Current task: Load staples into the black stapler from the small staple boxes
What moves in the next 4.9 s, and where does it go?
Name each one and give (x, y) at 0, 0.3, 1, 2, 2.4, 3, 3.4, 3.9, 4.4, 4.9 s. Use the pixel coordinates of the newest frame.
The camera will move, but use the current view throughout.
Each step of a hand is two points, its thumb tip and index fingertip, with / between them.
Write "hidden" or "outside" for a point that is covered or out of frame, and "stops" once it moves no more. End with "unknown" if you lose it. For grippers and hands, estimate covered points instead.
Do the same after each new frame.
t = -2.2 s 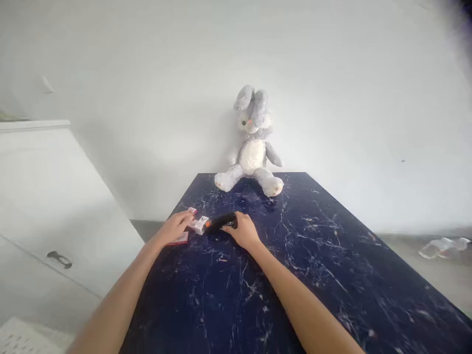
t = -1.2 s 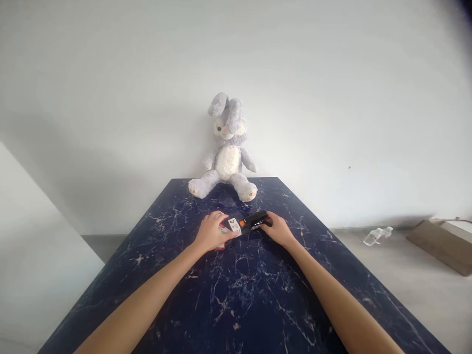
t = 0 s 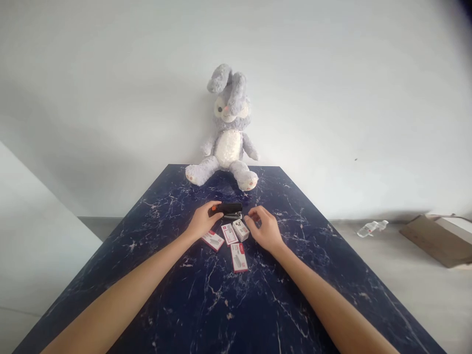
small white staple box: (240, 230) (245, 226) (262, 220) stops
red and white staple box: (239, 257) (239, 257) (239, 257) (241, 262) (243, 246) (242, 235) (248, 234) (235, 235) (231, 228) (228, 226)
red and white staple box: (229, 234) (229, 234) (231, 231) (250, 245) stops
left hand: (221, 215)/(222, 206) (221, 215)/(222, 206) (222, 215)/(223, 207) (216, 213)/(217, 204) (216, 213)/(217, 204) (216, 213)/(218, 205) (207, 215)/(211, 212) (228, 230)/(235, 223) (220, 224)/(229, 218) (217, 219)/(220, 217)
right hand: (248, 220)/(248, 219) (252, 225)/(249, 224) (235, 244)/(231, 243) (235, 281)/(222, 246) (236, 260)/(234, 233) (235, 242)/(237, 217) (237, 241)/(245, 217) (233, 249)/(233, 224) (239, 237)/(237, 223) (236, 237)/(237, 222)

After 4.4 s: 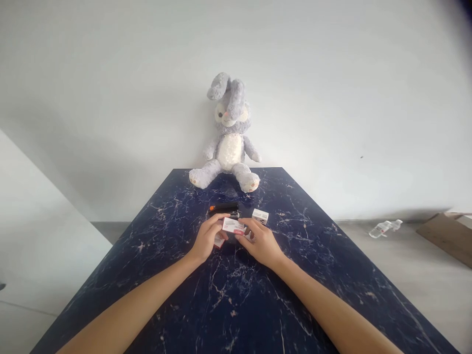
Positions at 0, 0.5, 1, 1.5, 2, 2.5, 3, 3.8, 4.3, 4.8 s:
red and white staple box: (234, 226) (230, 224) (223, 222) (226, 223) (226, 222) (226, 223) (227, 224) (228, 225) (229, 225) (223, 219)
left hand: (222, 222)/(231, 216) (220, 218)/(222, 216) (211, 215)/(215, 214) (216, 216)/(219, 215) (215, 216)/(218, 214) (216, 216)/(219, 216) (217, 217)/(220, 216) (219, 216)/(222, 215) (220, 217)/(223, 217) (214, 214)/(217, 214)
right hand: (241, 235)/(239, 221) (239, 234)/(239, 220) (240, 233)/(236, 224) (242, 233)/(244, 232) (245, 228)/(247, 231) (248, 225)/(247, 228) (246, 225)/(243, 225) (247, 225)/(244, 225) (255, 220)/(253, 219) unknown

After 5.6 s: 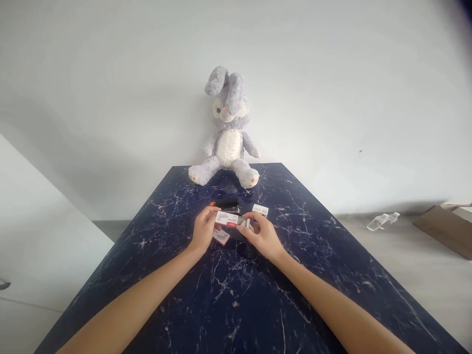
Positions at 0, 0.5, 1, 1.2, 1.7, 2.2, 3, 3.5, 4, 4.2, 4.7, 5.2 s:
black stapler with orange button: (226, 206) (226, 206) (226, 206) (226, 206) (226, 206) (227, 207) (231, 214) (232, 214) (229, 211) (228, 211) (227, 211) (230, 213)
red and white staple box: (227, 219) (231, 221) (229, 216) (237, 220) (249, 228) (241, 246) stops
left hand: (217, 213)/(220, 212) (219, 214)/(222, 214) (220, 215)/(221, 214) (225, 219)/(227, 217) (242, 240)/(244, 219) (216, 213)/(219, 201) (219, 218)/(221, 210) (217, 217)/(220, 209) (213, 214)/(215, 207) (213, 214)/(215, 207) (213, 214)/(215, 208) (216, 217)/(216, 213)
right hand: (242, 225)/(243, 220) (244, 221)/(245, 221) (253, 214)/(253, 214) (255, 212)/(252, 213) (252, 215)/(245, 218) (262, 219)/(256, 215) (256, 220)/(250, 213) (250, 219)/(247, 216) (277, 223)/(266, 213) (276, 224)/(264, 213) (264, 222)/(263, 222) (266, 215)/(270, 215)

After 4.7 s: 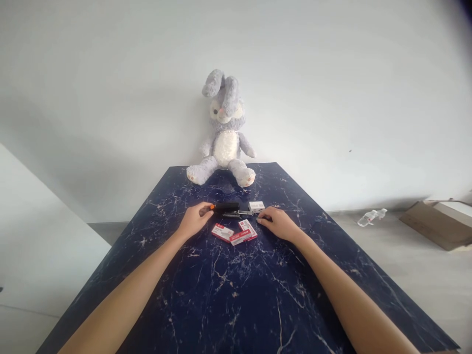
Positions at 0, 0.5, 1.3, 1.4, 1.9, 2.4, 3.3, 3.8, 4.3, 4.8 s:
black stapler with orange button: (226, 208) (229, 211) (234, 215) (234, 215) (234, 216) (231, 211) (231, 210) (229, 210) (220, 200) (215, 200)
left hand: (212, 212)/(214, 207) (214, 215)/(215, 211) (219, 218)/(218, 215) (219, 218)/(218, 215) (220, 221)/(221, 213) (219, 218)/(220, 211) (217, 216)/(219, 205) (216, 214)/(219, 204) (209, 210)/(209, 199) (205, 208)/(205, 198)
right hand: (260, 219)/(260, 219) (263, 212)/(266, 212) (254, 222)/(254, 222) (253, 223)/(253, 222) (262, 214)/(260, 214) (256, 218)/(256, 207) (249, 219)/(247, 206) (244, 223)/(243, 206) (259, 210)/(257, 197) (254, 214)/(255, 206)

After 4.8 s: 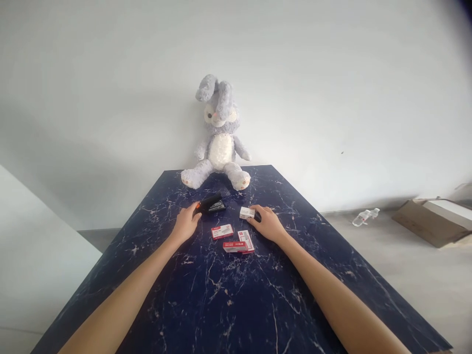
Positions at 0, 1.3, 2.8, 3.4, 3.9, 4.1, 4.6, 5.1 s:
black stapler with orange button: (210, 205) (225, 219) stops
red and white staple box: (235, 247) (248, 248) (245, 246) (241, 249) (243, 231) (238, 233) (214, 217) (212, 230)
red and white staple box: (246, 240) (253, 256) (253, 287) stops
red and white staple box: (222, 231) (232, 242) (234, 254) (235, 255) (238, 236) (231, 232) (215, 225) (220, 233)
left hand: (200, 213)/(200, 202) (222, 237)/(227, 228) (233, 247)/(240, 245) (232, 244)/(235, 245) (230, 237)/(233, 232) (229, 225)/(233, 232) (219, 220)/(207, 222) (215, 240)/(217, 229)
right hand: (250, 218)/(250, 209) (245, 224)/(240, 237) (248, 261)/(245, 243) (239, 266)/(241, 246) (239, 242)/(246, 232) (235, 247)/(244, 235) (235, 252)/(232, 237) (264, 308)/(229, 269)

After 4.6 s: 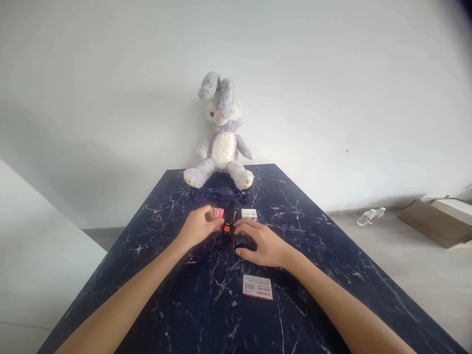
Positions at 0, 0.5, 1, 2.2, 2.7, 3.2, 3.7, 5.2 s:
red and white staple box: (218, 216) (215, 230) (227, 230) stops
red and white staple box: (257, 287) (254, 285) (244, 270) (250, 228) (247, 221) (241, 224) (227, 216) (225, 218)
red and white staple box: (218, 225) (223, 233) (228, 240) stops
left hand: (222, 219)/(210, 222) (219, 240)/(220, 229) (228, 243)/(230, 219) (230, 243)/(229, 214) (225, 230)/(229, 215) (240, 240)/(244, 217) (226, 219)/(226, 216) (219, 233)/(227, 209)
right hand: (239, 252)/(235, 237) (269, 309)/(233, 270) (255, 296)/(228, 258) (252, 237)/(244, 228) (243, 232)/(245, 211) (241, 234)/(238, 220) (254, 215)/(249, 216) (245, 220)/(242, 218)

